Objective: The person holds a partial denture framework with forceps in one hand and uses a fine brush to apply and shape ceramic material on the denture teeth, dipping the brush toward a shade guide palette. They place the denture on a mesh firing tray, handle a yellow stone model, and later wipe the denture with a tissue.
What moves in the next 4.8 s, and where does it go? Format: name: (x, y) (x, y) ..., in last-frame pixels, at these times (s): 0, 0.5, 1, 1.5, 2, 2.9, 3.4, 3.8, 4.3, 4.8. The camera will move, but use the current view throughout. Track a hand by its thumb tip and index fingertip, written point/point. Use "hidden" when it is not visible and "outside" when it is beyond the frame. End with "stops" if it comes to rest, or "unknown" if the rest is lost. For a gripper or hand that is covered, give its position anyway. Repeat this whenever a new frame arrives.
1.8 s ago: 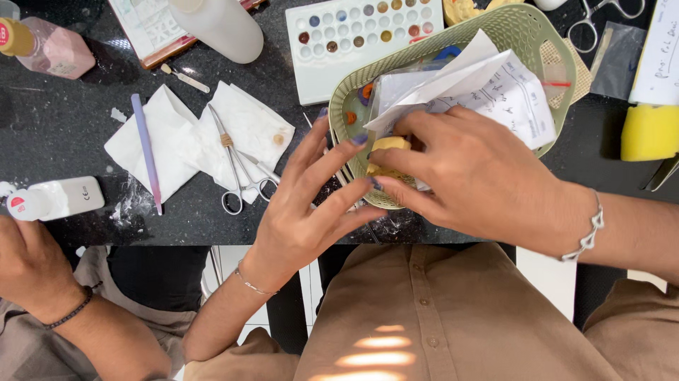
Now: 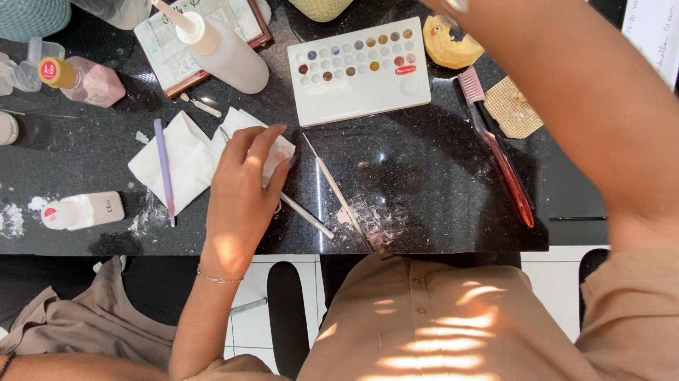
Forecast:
yellow stone dental model: hidden hidden (381, 22) (399, 143) (398, 148) (397, 143) (394, 135) (392, 136) (393, 144) (390, 144)
small ceramic dental crown: hidden hidden hidden hidden (387, 125) (406, 134) (416, 139) (418, 135) hidden hidden
left hand: (284, 160)/(280, 126) (275, 156)/(283, 136) (317, 76)/(304, 63) (370, 118)/(375, 97) (374, 121)/(385, 110) (407, 173)/(401, 101) (402, 156)/(408, 101) (400, 150)/(398, 107) (407, 154)/(414, 116) (406, 152)/(414, 118)

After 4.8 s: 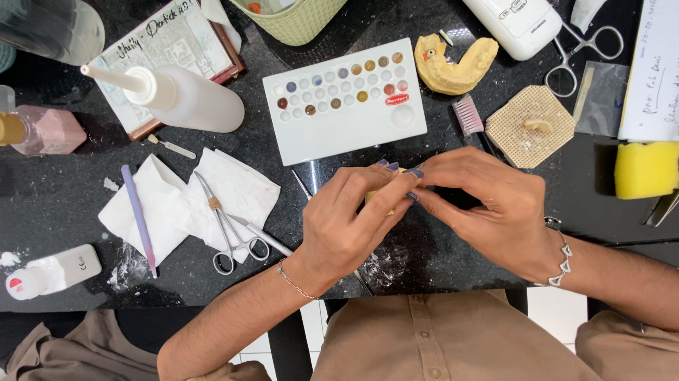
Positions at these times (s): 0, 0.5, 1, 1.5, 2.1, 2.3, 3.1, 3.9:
yellow stone dental model: (386, 195) (393, 186) (385, 188) (384, 185) (402, 191) (389, 180) (399, 190) (404, 231)
small ceramic dental crown: hidden hidden hidden hidden (426, 187) (412, 176) (409, 206) (397, 235)
left hand: (404, 198)/(412, 171) (412, 196)/(411, 171) (408, 194)/(412, 167) (405, 193)/(414, 165) (410, 197)/(400, 173) (403, 194)/(378, 157) (403, 217)/(398, 164) (390, 216)/(435, 169)
right hand: (418, 192)/(424, 175) (434, 181)/(431, 163) (435, 188)/(433, 152) (422, 194)/(429, 159) (426, 202)/(428, 153) (432, 191)/(412, 153) (430, 218)/(433, 178) (410, 270)/(421, 194)

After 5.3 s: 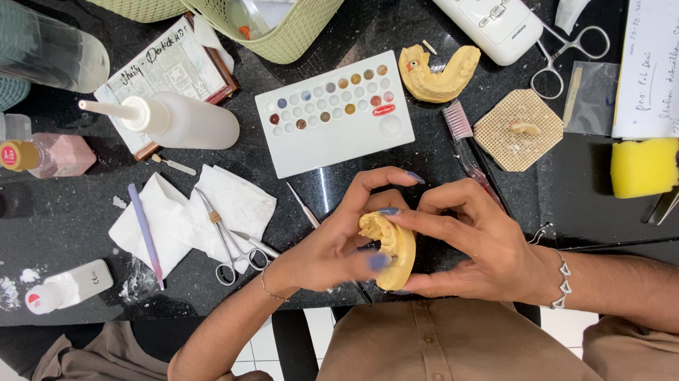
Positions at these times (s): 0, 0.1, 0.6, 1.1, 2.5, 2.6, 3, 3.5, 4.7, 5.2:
yellow stone dental model: (390, 249) (392, 250) (391, 240) (392, 229) (392, 196) (389, 193) (245, 189) (230, 178) stops
small ceramic dental crown: hidden hidden hidden hidden (420, 189) (428, 188) (407, 199) (405, 228) (385, 183) (368, 158)
red toothbrush with pink bristles: (477, 169) (477, 169) (477, 169) (477, 169) (477, 169) (477, 169) (477, 169) (477, 169) (479, 201) (479, 175)
left hand: (380, 261)/(407, 178) (389, 275)/(407, 178) (397, 278)/(400, 189) (395, 265)/(391, 185) (397, 216)/(383, 172) (387, 213)/(375, 174) (228, 201)/(218, 177) (350, 233)/(352, 186) (380, 197)/(387, 174) (355, 164)/(374, 140)
right hand: (403, 284)/(399, 216) (405, 283)/(398, 222) (410, 283)/(394, 239) (409, 267)/(397, 237) (421, 196)/(426, 181) (425, 196)/(429, 182) (411, 205)/(414, 194) (413, 221)/(414, 214) (502, 255)/(489, 213) (509, 225)/(489, 175)

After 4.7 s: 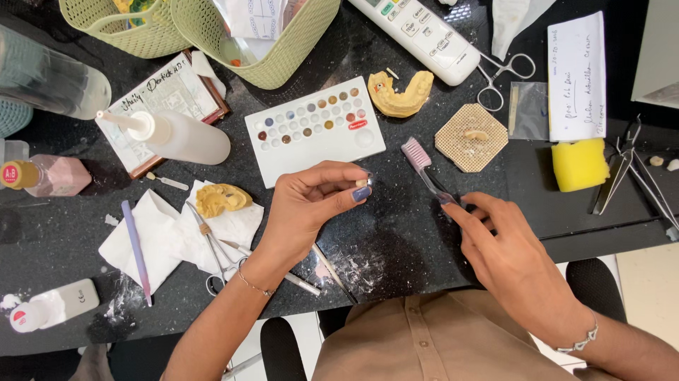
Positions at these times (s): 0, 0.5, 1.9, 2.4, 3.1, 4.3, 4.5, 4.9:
small ceramic dental crown: (362, 183) (346, 162) hidden (354, 152) hidden hidden hidden (385, 186)
red toothbrush with pink bristles: (441, 195) (438, 168) (399, 205) (412, 200) (401, 217) (398, 229) (401, 226) (408, 217)
left hand: (358, 195)/(363, 176) (335, 167)/(350, 147) (352, 171)/(336, 152) (347, 166)/(344, 153) (358, 177)/(340, 153) (359, 180)/(336, 159) (372, 191)/(349, 167) (370, 190)/(347, 169)
right hand: (466, 242)/(450, 205) (464, 209)/(441, 166) (392, 213)/(395, 218) (398, 212)/(401, 220) (394, 224)/(400, 229) (391, 229)/(399, 239) (394, 226)/(401, 237) (396, 227)/(402, 236)

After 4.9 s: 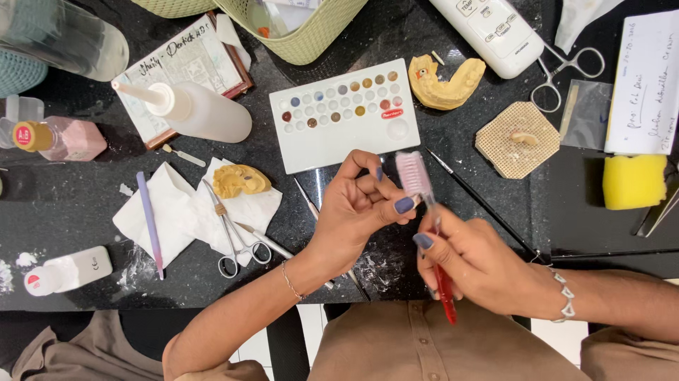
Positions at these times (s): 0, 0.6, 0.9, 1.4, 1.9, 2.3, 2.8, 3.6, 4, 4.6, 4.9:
small ceramic dental crown: (415, 200) hidden hidden hidden hidden hidden (394, 187) hidden hidden hidden hidden
red toothbrush with pink bristles: (433, 231) (431, 237) (431, 241) (427, 241) (428, 236) (431, 236) (450, 240) (444, 233) (438, 239) (432, 244) (434, 248)
left hand: (398, 203)/(376, 177) (391, 191)/(367, 168) (391, 194)/(365, 173) (390, 189)/(363, 173) (395, 192)/(367, 176) (397, 197)/(366, 181) (379, 192)/(387, 179) (402, 201)/(378, 165) (401, 198)/(372, 170) (400, 188)/(372, 157) (399, 188)/(373, 155)
right hand: (421, 243)/(425, 250) (417, 250)/(423, 259) (417, 252)/(424, 260) (414, 253)/(422, 259) (414, 252)/(422, 260) (413, 258)/(422, 262) (445, 259)/(446, 271) (427, 259)/(433, 264) (427, 255)/(433, 263) (424, 261)/(431, 267) (424, 259)/(432, 268)

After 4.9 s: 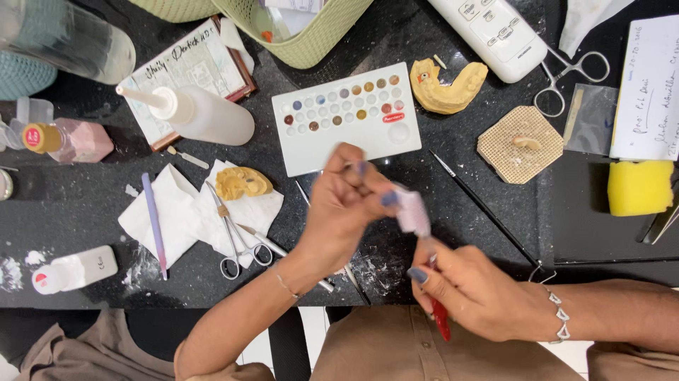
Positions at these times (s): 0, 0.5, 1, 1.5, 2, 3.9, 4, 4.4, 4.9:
small ceramic dental crown: hidden hidden hidden (397, 199) (391, 202) (422, 235) (415, 245) (370, 275) (365, 293)
red toothbrush with pink bristles: (429, 262) (433, 252) (437, 246) (449, 242) (470, 242) (434, 228) stops
small crumpled white tissue: hidden hidden hidden hidden hidden hidden hidden (431, 263) (385, 299)
left hand: (396, 203)/(371, 170) (402, 207)/(376, 176) (402, 208)/(378, 179) (386, 202)/(369, 173) (382, 203)/(385, 174) (406, 237)/(414, 223) (397, 246)/(403, 230) (359, 277)/(361, 259) (365, 297)/(349, 287)
right hand: (420, 272)/(428, 279) (423, 269)/(429, 276) (425, 263)/(430, 274) (442, 265)/(448, 276) (460, 258)/(456, 257) unknown

